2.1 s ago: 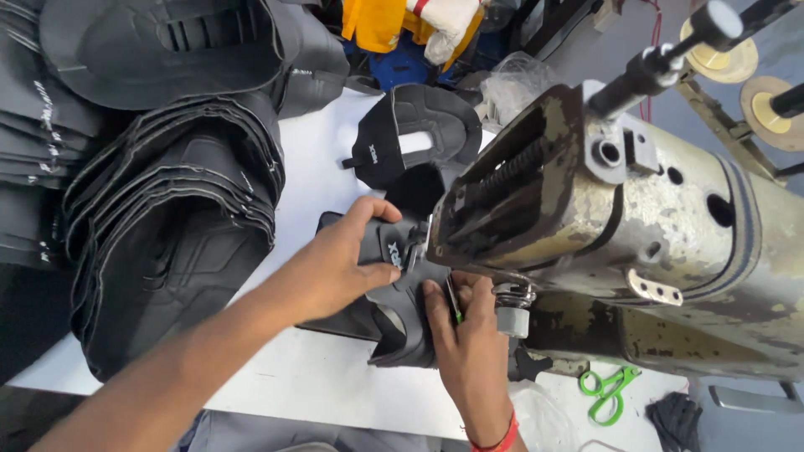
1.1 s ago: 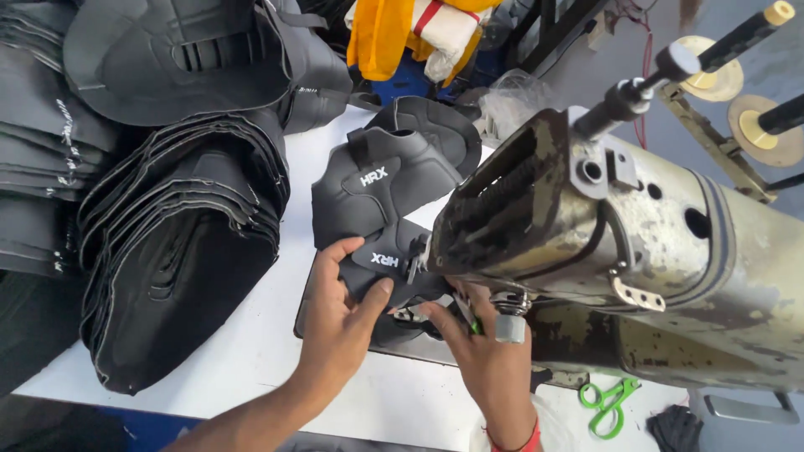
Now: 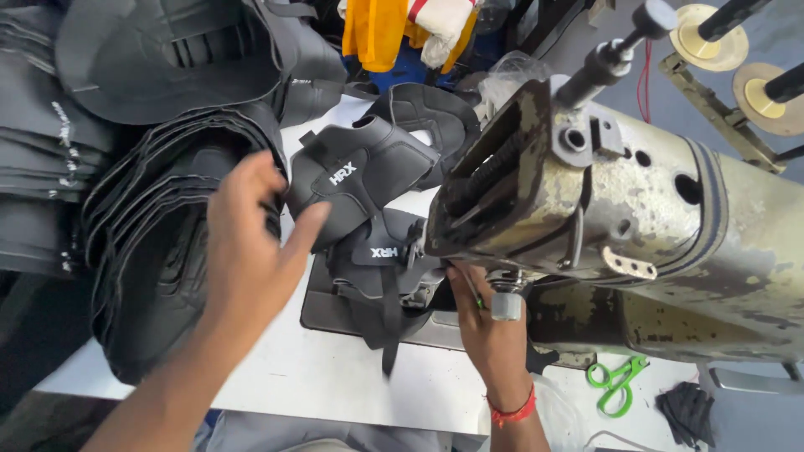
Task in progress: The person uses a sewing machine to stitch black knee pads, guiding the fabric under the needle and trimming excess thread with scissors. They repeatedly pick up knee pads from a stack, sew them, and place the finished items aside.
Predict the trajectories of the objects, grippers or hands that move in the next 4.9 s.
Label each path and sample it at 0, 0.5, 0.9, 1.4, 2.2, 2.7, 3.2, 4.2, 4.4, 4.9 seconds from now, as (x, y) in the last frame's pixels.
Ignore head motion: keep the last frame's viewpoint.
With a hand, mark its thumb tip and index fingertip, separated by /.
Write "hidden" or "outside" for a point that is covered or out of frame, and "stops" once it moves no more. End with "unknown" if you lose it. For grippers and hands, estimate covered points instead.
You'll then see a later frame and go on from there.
black HRX knee pad: (358, 176) (357, 180) (336, 193) (329, 207) (406, 95) hidden hidden hidden hidden hidden
black HRX knee pad: (383, 279) (326, 300) (326, 300) (326, 300) (381, 294) (390, 294) stops
green-handled thread snips: (476, 295) (408, 310) (356, 234) (352, 257) (492, 326) (453, 301) (455, 292) (452, 288) (452, 286) (466, 336)
left hand: (319, 208)/(290, 182) (324, 205)/(301, 202) (305, 225)/(279, 226) (297, 236)/(271, 227) (353, 282)/(358, 209) (380, 291)/(370, 266) (383, 312)/(382, 264) (380, 289)/(380, 264) (385, 286)/(380, 264) (387, 285)/(378, 261)
right hand: (452, 278)/(452, 262) (377, 293)/(417, 277) (345, 234)/(380, 246) (339, 258)/(385, 259) (467, 329)/(460, 312) (412, 301)/(410, 294) (419, 295)/(428, 299) (416, 291)/(419, 288) (418, 291)/(418, 290) (454, 284)/(452, 280)

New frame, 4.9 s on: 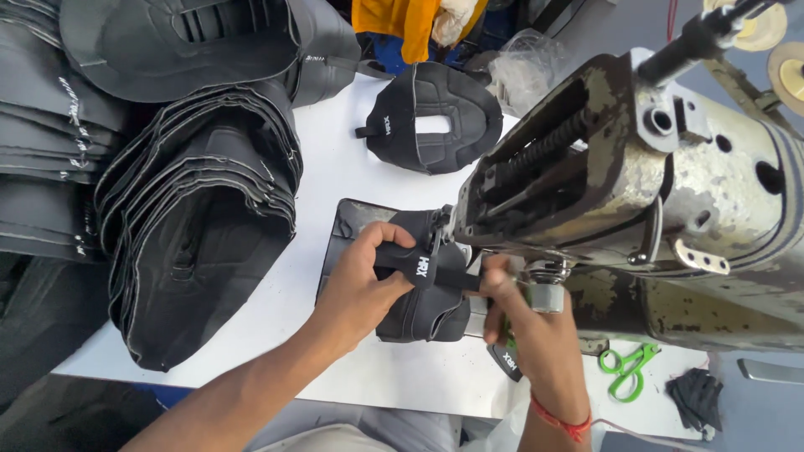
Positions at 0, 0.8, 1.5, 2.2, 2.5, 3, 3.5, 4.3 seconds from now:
black HRX knee pad: (422, 279) (421, 278) (411, 266) (418, 239) (417, 244) (413, 232) (409, 221) (390, 259)
green-handled thread snips: (506, 326) (497, 278) (487, 273) (476, 330) (445, 343) (457, 315) (460, 304) (447, 310)
left hand: (423, 272)/(412, 247) (420, 276)/(402, 233) (419, 263)/(424, 249) (422, 257)/(425, 213) (422, 259)/(400, 199) (426, 253)/(424, 191) (419, 235)/(413, 179) (401, 306)/(429, 349)
right hand: (494, 273)/(489, 268) (453, 276)/(463, 253) (446, 263)/(450, 267) (436, 309)/(459, 270) (422, 323)/(437, 282) (435, 293)/(447, 258) (438, 284)/(450, 246) (462, 296)/(445, 262)

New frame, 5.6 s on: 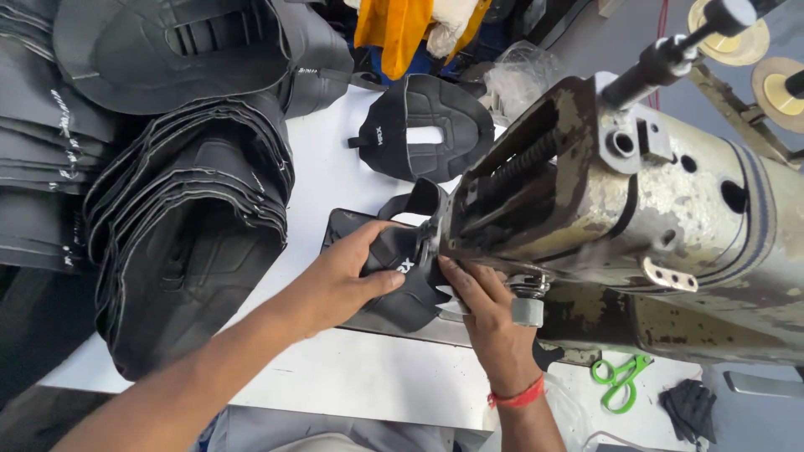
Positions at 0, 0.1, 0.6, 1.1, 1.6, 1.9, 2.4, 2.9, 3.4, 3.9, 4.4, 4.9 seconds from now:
black HRX knee pad: (404, 264) (406, 265) (403, 253) (397, 243) (405, 215) (403, 194) stops
black HRX knee pad: (176, 48) (176, 48) (176, 48) (176, 48) (176, 48) (176, 48) (170, 8) (212, 109) outside (447, 427) (465, 420) (464, 427)
small black HRX logo patch: hidden hidden hidden hidden hidden hidden hidden hidden hidden (584, 385) (444, 418) (442, 418)
green-handled thread snips: (452, 301) (453, 303) (455, 309) (457, 316) (458, 374) (491, 359) (550, 265) (517, 319) (503, 308) (632, 430) (510, 432) (507, 423)
left hand: (402, 283)/(409, 238) (405, 280)/(410, 233) (414, 242)/(431, 215) (426, 233)/(453, 216) (453, 204)/(472, 178) (438, 169)/(434, 146) outside (128, 216)/(141, 175) outside/(410, 395) (431, 402)/(420, 355) (437, 399)/(437, 359) (448, 417)/(440, 382)
right hand: (454, 285)/(442, 255) (454, 285)/(443, 254) (465, 284)/(457, 262) (469, 296)/(458, 270) (443, 355)/(446, 337) (474, 347)/(476, 337) (537, 254)/(543, 257) (511, 316)/(520, 301) (517, 326)/(515, 309) (584, 398)/(587, 386) (467, 413)/(468, 403) (465, 410)/(466, 401)

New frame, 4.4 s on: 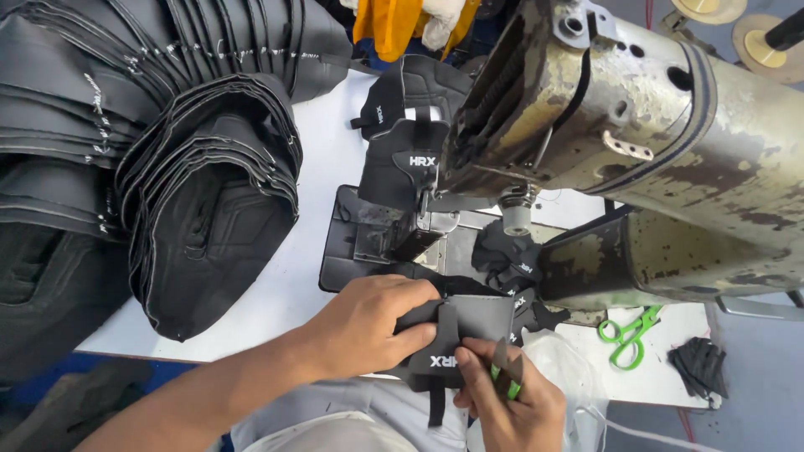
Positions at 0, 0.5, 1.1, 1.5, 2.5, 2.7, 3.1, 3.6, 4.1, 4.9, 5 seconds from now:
black HRX knee pad: (452, 329) (449, 332) (432, 343) (428, 341) (428, 343) (427, 343) (425, 342) (427, 344) (414, 351) (410, 277) (411, 273)
small black HRX logo patch: (442, 357) (440, 355) (434, 359) (431, 357) (430, 353) (429, 353) (427, 352) (429, 355) (409, 360) (408, 278) (409, 276)
green-handled thread snips: (506, 372) (503, 363) (514, 341) (503, 331) (503, 329) (502, 330) (498, 329) (501, 333) (486, 333) (475, 250) (480, 251)
left hand: (433, 333)/(432, 300) (441, 341)/(435, 318) (434, 336)/(427, 320) (430, 336)/(426, 325) (428, 330)/(418, 324) (429, 328)/(417, 323) (430, 326)/(423, 320) (434, 328)/(417, 324) (414, 332)/(405, 319) (408, 250)/(408, 258) (408, 243)/(409, 252)
right hand: (466, 357)/(467, 350) (463, 353)/(464, 348) (459, 348)/(480, 288) (445, 349)/(471, 311) (442, 349)/(479, 306) (445, 352)/(478, 307) (443, 351)/(479, 310) (446, 354)/(478, 313) (433, 364)/(461, 320) (430, 278)/(461, 230) (436, 284)/(458, 231)

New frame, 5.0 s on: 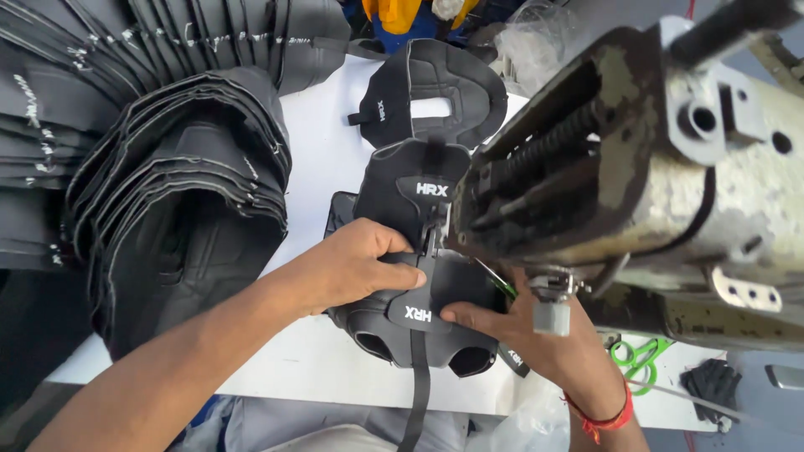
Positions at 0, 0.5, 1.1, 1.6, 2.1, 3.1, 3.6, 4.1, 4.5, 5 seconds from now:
black HRX knee pad: (421, 310) (416, 300) (419, 286) (415, 273) (414, 268) (415, 264) (400, 238) (393, 237) (399, 236) (407, 277)
small black HRX logo patch: (418, 313) (411, 299) (419, 278) (409, 258) (410, 256) (407, 224) (406, 224) (409, 234) (398, 227) (415, 262)
green-handled thread snips: (502, 284) hidden hidden (491, 268) (487, 269) (487, 274) hidden hidden hidden hidden
left hand: (420, 280)/(419, 285) (412, 270)/(410, 272) (402, 267)/(412, 254) (398, 237)/(411, 225) (419, 279)/(408, 223) (404, 245)/(408, 194) (410, 248)/(377, 199) (418, 276)/(382, 225) (392, 238)/(384, 209) (334, 234)/(295, 201)
right hand: (449, 324)/(476, 254) (488, 300)/(454, 290) (451, 280)/(455, 257) (439, 286)/(457, 248) (510, 272)/(448, 247) (465, 284)/(454, 254) (482, 216)/(481, 196) (495, 232)/(492, 221) (525, 245)/(522, 236) (587, 294)/(556, 285)

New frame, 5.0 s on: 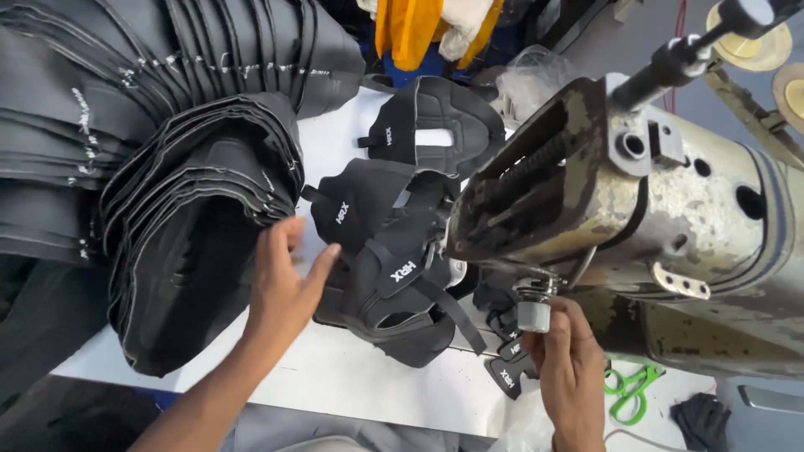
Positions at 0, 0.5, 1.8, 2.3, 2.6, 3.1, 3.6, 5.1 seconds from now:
black HRX knee pad: (364, 201) (371, 195) (406, 157) hidden hidden hidden hidden hidden
black HRX knee pad: (400, 289) (400, 289) (400, 289) (405, 305) (407, 305) (402, 303) stops
small black HRX logo patch: (402, 271) (402, 271) hidden (408, 286) (412, 287) (401, 275) (407, 282) (404, 285)
green-handled thread snips: hidden (486, 372) (395, 282) (495, 321) (488, 315) (474, 304) (480, 298) (494, 336)
left hand: (335, 251)/(301, 220) (350, 228)/(310, 212) (323, 219)/(272, 215) (389, 322)/(404, 247) (404, 333)/(408, 263) (402, 280)/(404, 268) (403, 291)/(403, 268) (406, 286)/(400, 276)
right hand: (563, 310)/(536, 304) (458, 363)/(484, 340) (378, 270)/(406, 274) (465, 323)/(464, 312) (488, 294)/(476, 284) (435, 299)/(451, 305) (445, 293)/(450, 290) (497, 283)/(478, 281)

